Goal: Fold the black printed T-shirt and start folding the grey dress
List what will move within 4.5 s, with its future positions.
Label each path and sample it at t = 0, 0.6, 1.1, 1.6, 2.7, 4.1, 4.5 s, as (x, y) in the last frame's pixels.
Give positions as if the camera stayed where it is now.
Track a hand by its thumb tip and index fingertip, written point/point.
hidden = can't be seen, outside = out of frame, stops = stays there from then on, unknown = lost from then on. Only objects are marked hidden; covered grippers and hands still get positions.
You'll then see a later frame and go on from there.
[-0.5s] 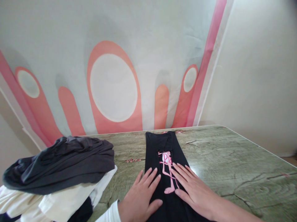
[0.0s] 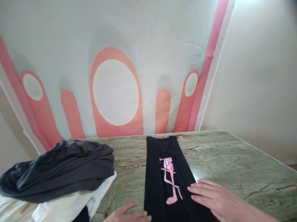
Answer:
black T-shirt with pink print: (169, 180) (169, 180) (169, 180) (160, 177) (166, 172) (165, 169) (165, 169)
right hand: (208, 206)/(190, 203) (193, 198)/(183, 177) (172, 204)/(166, 182) (170, 154)/(168, 152) (179, 138)/(178, 139) (172, 145)/(176, 138) (171, 143)/(172, 136)

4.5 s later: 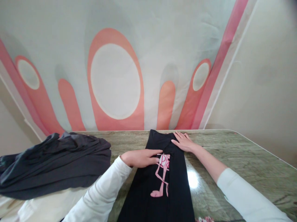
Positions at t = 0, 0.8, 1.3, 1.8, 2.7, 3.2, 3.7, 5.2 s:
black T-shirt with pink print: (162, 173) (162, 173) (162, 173) (171, 177) (170, 174) (170, 174) (169, 173) (173, 183)
left hand: (161, 160)/(166, 152) (168, 174)/(159, 157) (147, 159)/(145, 146) (155, 186)/(157, 164) (144, 133)/(143, 134) (147, 138)/(148, 136) (148, 139)/(148, 136) (159, 168)/(160, 155)
right hand: (172, 141)/(174, 133) (167, 141)/(172, 134) (164, 143)/(165, 135) (160, 152)/(158, 142) (161, 151)/(157, 143) (169, 139)/(168, 135) (164, 137)/(167, 139) (165, 155)/(160, 148)

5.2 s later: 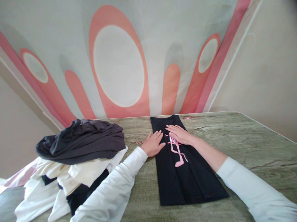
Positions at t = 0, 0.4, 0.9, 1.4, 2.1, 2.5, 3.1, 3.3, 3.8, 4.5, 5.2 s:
left hand: (165, 144)/(165, 134) (166, 146)/(168, 137) (166, 146)/(167, 136) (167, 147)/(167, 136) (174, 173)/(174, 153) (175, 174)/(174, 154) (183, 214)/(183, 178) outside/(181, 180) (163, 220)/(177, 200) (155, 198)/(177, 187) (153, 197)/(177, 185)
right hand: (170, 134)/(165, 129) (177, 130)/(174, 124) (181, 145)/(177, 136) (180, 144)/(176, 135) (180, 145)/(177, 135) (182, 163)/(180, 145) (187, 174)/(182, 153) (187, 182)/(182, 158) (198, 171)/(184, 163) (212, 191)/(194, 182) (216, 183)/(200, 181)

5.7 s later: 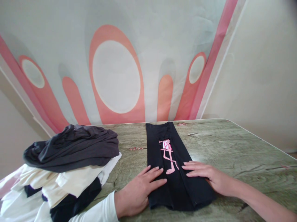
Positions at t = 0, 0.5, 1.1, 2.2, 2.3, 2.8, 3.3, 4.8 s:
black T-shirt with pink print: (169, 159) (170, 147) (165, 142) (166, 142) (167, 142) (164, 141) (159, 140) (157, 133)
left hand: (143, 200)/(168, 182) (153, 145)/(159, 145) (152, 132)/(153, 128) (158, 135)/(158, 129) (171, 146)/(170, 137) (179, 163)/(181, 148) (166, 161)/(172, 151) (157, 150)/(162, 141)
right hand: (200, 179)/(187, 178) (190, 146)/(183, 144) (174, 132)/(173, 131) (176, 130)/(177, 126) (176, 129)/(176, 127) (177, 131)/(177, 128) (178, 127)/(178, 125) (176, 131)/(175, 129)

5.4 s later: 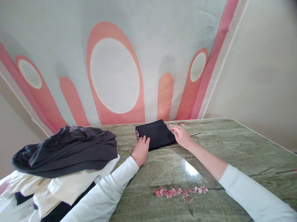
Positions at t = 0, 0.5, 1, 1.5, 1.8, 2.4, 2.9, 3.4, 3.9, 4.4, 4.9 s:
black T-shirt with pink print: (155, 134) (154, 135) (155, 134) (155, 135) (153, 135) (154, 136) (154, 137) (157, 139) (157, 139) (159, 139) (164, 140)
left hand: (143, 146)/(149, 138) (142, 149)/(149, 138) (140, 150)/(149, 139) (144, 150)/(149, 140) (142, 152)/(145, 147) (140, 155)/(145, 154) (147, 157)/(150, 156) (159, 158)/(163, 149) (155, 160)/(158, 147) (144, 148)/(143, 142) (151, 157)/(153, 152)
right hand: (175, 132)/(170, 131) (173, 142)/(168, 135) (177, 141)/(172, 135) (181, 138)/(173, 134) (173, 146)/(166, 140) (179, 142)/(172, 142) (175, 142)/(172, 141) (174, 136)/(174, 130) (165, 148)/(167, 136) (165, 151)/(166, 139) (183, 135)/(183, 130)

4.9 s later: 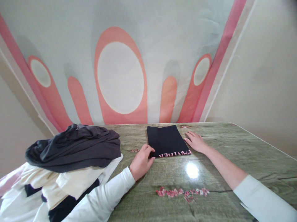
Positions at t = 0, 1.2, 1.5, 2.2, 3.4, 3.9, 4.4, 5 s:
left hand: (153, 157)/(155, 152) (148, 156)/(153, 149) (159, 161)/(163, 150) (163, 172)/(164, 155) (164, 163)/(168, 155) (148, 152)/(154, 146) (148, 149)/(153, 147) (169, 170)/(170, 154)

